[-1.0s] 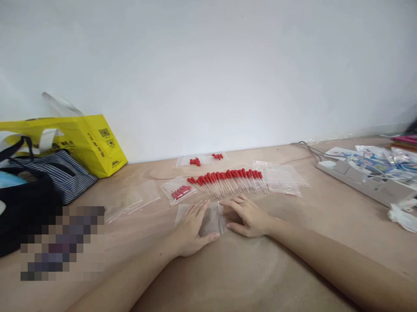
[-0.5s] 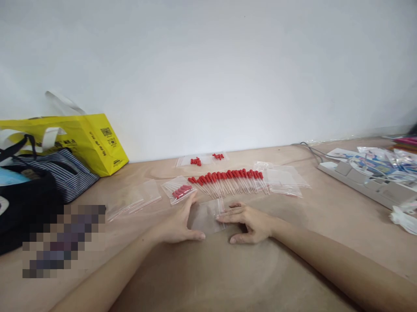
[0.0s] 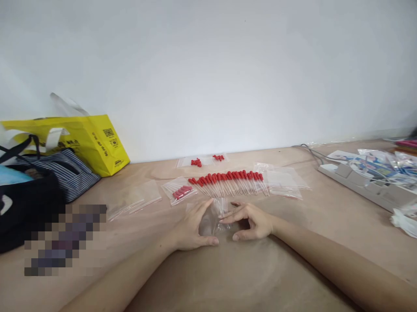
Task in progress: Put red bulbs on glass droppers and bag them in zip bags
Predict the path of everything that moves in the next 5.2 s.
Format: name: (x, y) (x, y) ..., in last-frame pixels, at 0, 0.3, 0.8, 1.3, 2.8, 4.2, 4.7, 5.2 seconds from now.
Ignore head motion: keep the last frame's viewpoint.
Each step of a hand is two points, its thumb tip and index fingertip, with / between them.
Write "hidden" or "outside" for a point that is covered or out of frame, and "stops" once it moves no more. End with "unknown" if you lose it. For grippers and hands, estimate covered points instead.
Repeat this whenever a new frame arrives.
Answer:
glass dropper with red bulb: hidden hidden hidden (216, 181) (232, 203) (208, 220) (212, 217) (213, 217)
glass dropper with red bulb: hidden hidden hidden hidden hidden (225, 181) (238, 180) (241, 201)
left hand: (219, 242)/(213, 199) (217, 235)/(210, 198) (216, 239)/(212, 202) (215, 238)/(208, 198) (215, 236)/(209, 197) (204, 232)/(205, 208) (208, 230)/(209, 207) (210, 228)/(210, 206)
right hand: (237, 246)/(220, 224) (240, 238)/(223, 216) (228, 217)/(220, 210) (205, 176)/(211, 175) (239, 191)/(241, 195) (217, 175)/(218, 175) (244, 164)/(245, 166) (250, 184)/(252, 188)

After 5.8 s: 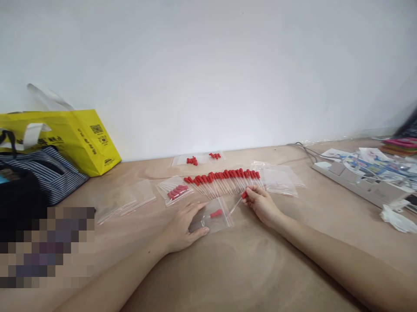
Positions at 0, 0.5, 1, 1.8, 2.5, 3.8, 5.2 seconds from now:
glass dropper with red bulb: (238, 204) (236, 202) (218, 217) (205, 217) hidden (209, 216) (210, 215)
glass dropper with red bulb: hidden hidden hidden (234, 180) (243, 178) (225, 212) (212, 220)
right hand: (246, 187)/(248, 191) (247, 188)/(249, 191) (227, 217)/(223, 218) (228, 172)/(228, 170) (248, 160)/(247, 164) (229, 217)/(231, 210) (224, 170)/(224, 168)

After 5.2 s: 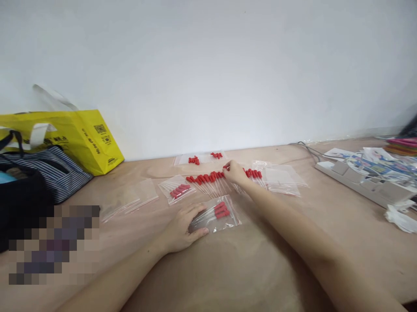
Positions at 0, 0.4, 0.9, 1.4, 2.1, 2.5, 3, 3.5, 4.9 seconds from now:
glass dropper with red bulb: (227, 176) (251, 198) (242, 198) (230, 217) (217, 221) (215, 218) (215, 219) (215, 219) hidden
glass dropper with red bulb: hidden hidden hidden hidden hidden hidden (239, 179) (244, 172) (224, 218)
right hand: (225, 169)/(226, 167) (255, 181)/(256, 178) (249, 187)/(252, 186) (239, 218)/(240, 214) (231, 219)/(230, 221) (229, 210)/(230, 213) (232, 171)/(236, 171) (242, 160)/(243, 161) (234, 219)/(229, 216)

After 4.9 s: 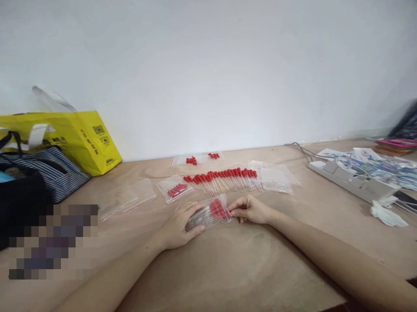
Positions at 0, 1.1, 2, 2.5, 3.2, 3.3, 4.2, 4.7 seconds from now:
clear zip bag: (209, 214) (209, 214) (201, 210) (192, 198) stops
glass dropper with red bulb: (220, 215) (210, 221) hidden hidden hidden hidden hidden hidden
left hand: (202, 227)/(206, 207) (199, 229)/(206, 208) (198, 223)/(211, 221) (186, 214)/(193, 213) (193, 219)/(193, 212) (197, 215)/(198, 209) (197, 211)/(201, 212) (183, 210)/(190, 211)
right hand: (229, 216)/(225, 214) (225, 210)/(228, 211) (225, 209)/(217, 209) (211, 204)/(205, 204) (208, 204)/(209, 204) (208, 204)/(210, 205) (203, 211)/(203, 210) (208, 206)/(207, 206)

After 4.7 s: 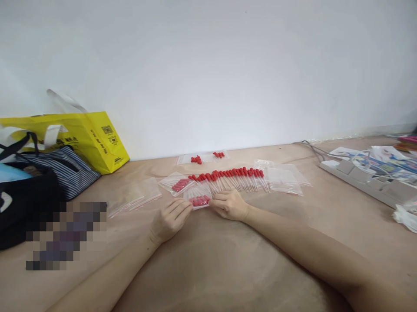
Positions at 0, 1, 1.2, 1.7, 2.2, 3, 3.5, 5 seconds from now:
clear zip bag: (197, 196) (198, 201) (194, 210) (176, 181) stops
clear zip bag: (125, 198) (125, 198) (125, 198) (125, 198) (126, 201) (197, 227) hidden (200, 222)
left hand: (188, 209)/(194, 210) (192, 215)/(194, 212) (188, 214)/(201, 210) (168, 186)/(178, 178) (149, 198)/(143, 191) (219, 207)/(217, 208) unknown
right hand: (212, 205)/(211, 206) (219, 203)/(217, 206) (215, 216)/(214, 217) (251, 195)/(246, 194) (245, 200)/(241, 200) (241, 204)/(239, 206) (231, 227)/(223, 224) (231, 257)/(210, 219)

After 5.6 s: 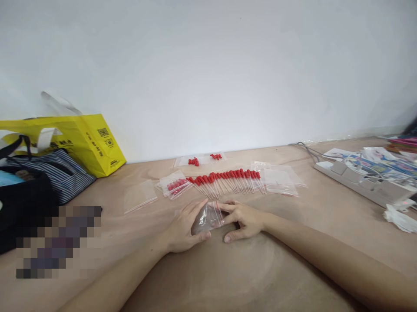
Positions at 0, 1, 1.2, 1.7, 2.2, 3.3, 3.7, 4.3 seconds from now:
clear zip bag: (203, 219) (199, 220) (199, 220) (199, 220) (200, 220) (209, 223) stops
glass dropper with red bulb: hidden (215, 182) (214, 181) (235, 184) (232, 201) (209, 224) stops
left hand: (210, 235)/(208, 200) (210, 237)/(210, 206) (211, 237)/(209, 206) (211, 235)/(209, 206) (213, 234)/(211, 206) (203, 242)/(205, 210) (206, 241)/(210, 210) (204, 244)/(209, 214)
right hand: (228, 248)/(212, 230) (212, 177)/(211, 171) (213, 176)/(211, 172) (237, 171)/(236, 169) (238, 188)/(241, 187) (221, 217)/(217, 218) (230, 195)/(228, 197) (213, 173)/(215, 173)

